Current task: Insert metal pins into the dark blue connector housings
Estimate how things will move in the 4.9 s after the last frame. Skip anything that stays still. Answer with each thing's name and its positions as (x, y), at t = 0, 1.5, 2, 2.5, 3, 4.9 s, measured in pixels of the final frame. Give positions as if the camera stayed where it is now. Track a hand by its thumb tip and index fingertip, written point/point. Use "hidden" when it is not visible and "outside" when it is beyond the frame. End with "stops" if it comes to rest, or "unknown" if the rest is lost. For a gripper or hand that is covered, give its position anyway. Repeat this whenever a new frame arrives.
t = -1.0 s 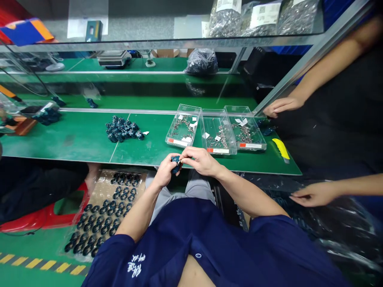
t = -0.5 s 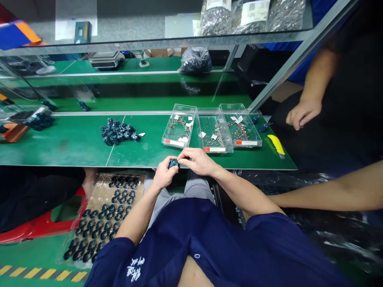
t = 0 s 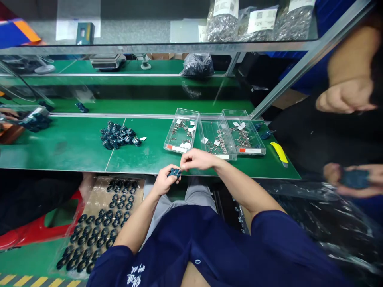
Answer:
dark blue connector housing: (174, 172) (163, 165) (169, 164) (170, 167) (162, 168) hidden
left hand: (177, 175)/(180, 171) (173, 167)/(166, 157) (174, 168)/(167, 152) (177, 171)/(175, 161) (167, 168)/(168, 163) (134, 183)/(130, 180)
right hand: (180, 162)/(180, 164) (173, 170)/(171, 167) (180, 165)/(180, 164) (179, 165)/(178, 167) (166, 164)/(167, 166) unknown

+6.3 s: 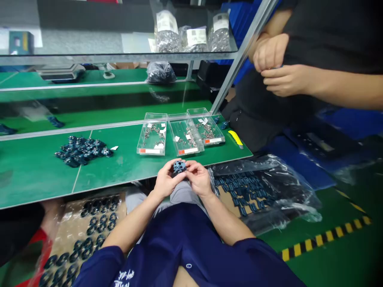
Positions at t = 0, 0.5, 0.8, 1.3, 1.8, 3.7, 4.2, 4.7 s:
dark blue connector housing: (179, 167) (155, 165) (155, 167) (151, 166) (148, 173) (159, 165) (160, 165) (157, 162)
left hand: (185, 174)/(181, 160) (160, 166)/(157, 159) (160, 169)/(157, 163) (160, 166)/(156, 160) (159, 172)/(153, 167) (165, 167)/(160, 159) (164, 168)/(160, 160) (161, 165)/(160, 155)
right hand: (184, 172)/(189, 172) (186, 134)/(184, 135) (186, 143)/(185, 143) (181, 145)/(180, 146) (159, 174)/(158, 174) (208, 129)/(206, 129) (207, 127)/(207, 126) (168, 160)/(168, 161)

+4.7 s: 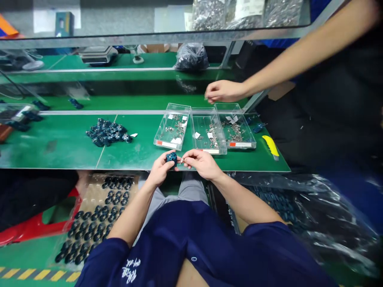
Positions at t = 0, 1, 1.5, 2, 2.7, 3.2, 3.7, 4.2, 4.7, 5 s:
dark blue connector housing: (172, 158) (164, 163) (149, 162) (147, 159) (150, 165) (157, 163) (156, 164) (139, 166) (138, 136) (124, 115)
small metal pin: hidden hidden hidden (159, 152) (161, 166) (162, 163) (161, 163) hidden hidden hidden
left hand: (175, 162)/(175, 151) (166, 163)/(169, 159) (153, 164)/(153, 156) (156, 159)/(152, 155) (158, 167)/(152, 160) (157, 166)/(156, 154) (162, 168)/(160, 159) (141, 166)/(140, 161) (87, 149)/(83, 146) (92, 144)/(89, 140)
right hand: (184, 159)/(183, 159) (172, 146)/(171, 148) (175, 125)/(176, 126) (155, 155)/(157, 155) (163, 165)/(162, 166) (165, 164)/(162, 165) (163, 164)/(161, 166) (143, 161)/(144, 160) (135, 137)/(136, 131) (123, 119)/(124, 113)

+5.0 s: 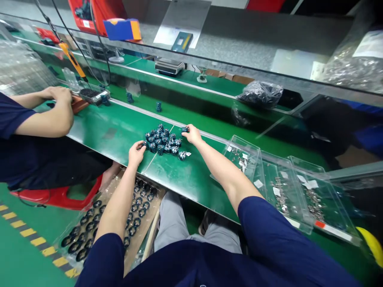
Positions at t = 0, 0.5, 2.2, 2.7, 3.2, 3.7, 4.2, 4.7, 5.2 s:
dark blue connector housing: hidden hidden hidden hidden outside (292, 256) (253, 232) (248, 232) (232, 219)
left hand: (145, 146)/(143, 141) (145, 150)/(143, 141) (174, 179)/(174, 178) (173, 182)/(173, 178) (190, 192)/(188, 185) (303, 280)/(303, 255) (265, 248)/(255, 227) (259, 244)/(248, 226) (245, 228)/(236, 212)

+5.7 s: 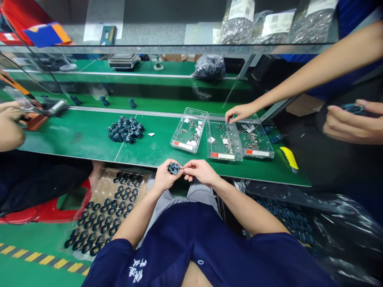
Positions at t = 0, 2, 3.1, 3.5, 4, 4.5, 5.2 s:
dark blue connector housing: (174, 168) (190, 160) (185, 159) (184, 162) stops
left hand: (183, 170)/(178, 166) (199, 163)/(193, 158) (188, 162)/(189, 154) (190, 164)/(190, 158) (190, 165)/(189, 158) (190, 165)/(190, 158) (184, 165)/(186, 160)

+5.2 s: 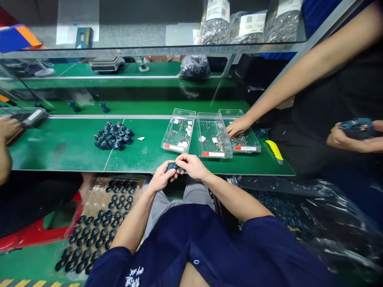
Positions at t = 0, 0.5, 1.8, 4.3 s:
dark blue connector housing: (173, 167) (159, 163) (158, 163) hidden
left hand: (175, 168)/(177, 163) (161, 164)/(161, 157) (164, 166)/(162, 157) (140, 176)/(137, 173)
right hand: (175, 160)/(175, 162) (177, 137)/(177, 137) (165, 160)/(164, 162) (259, 193)/(262, 195)

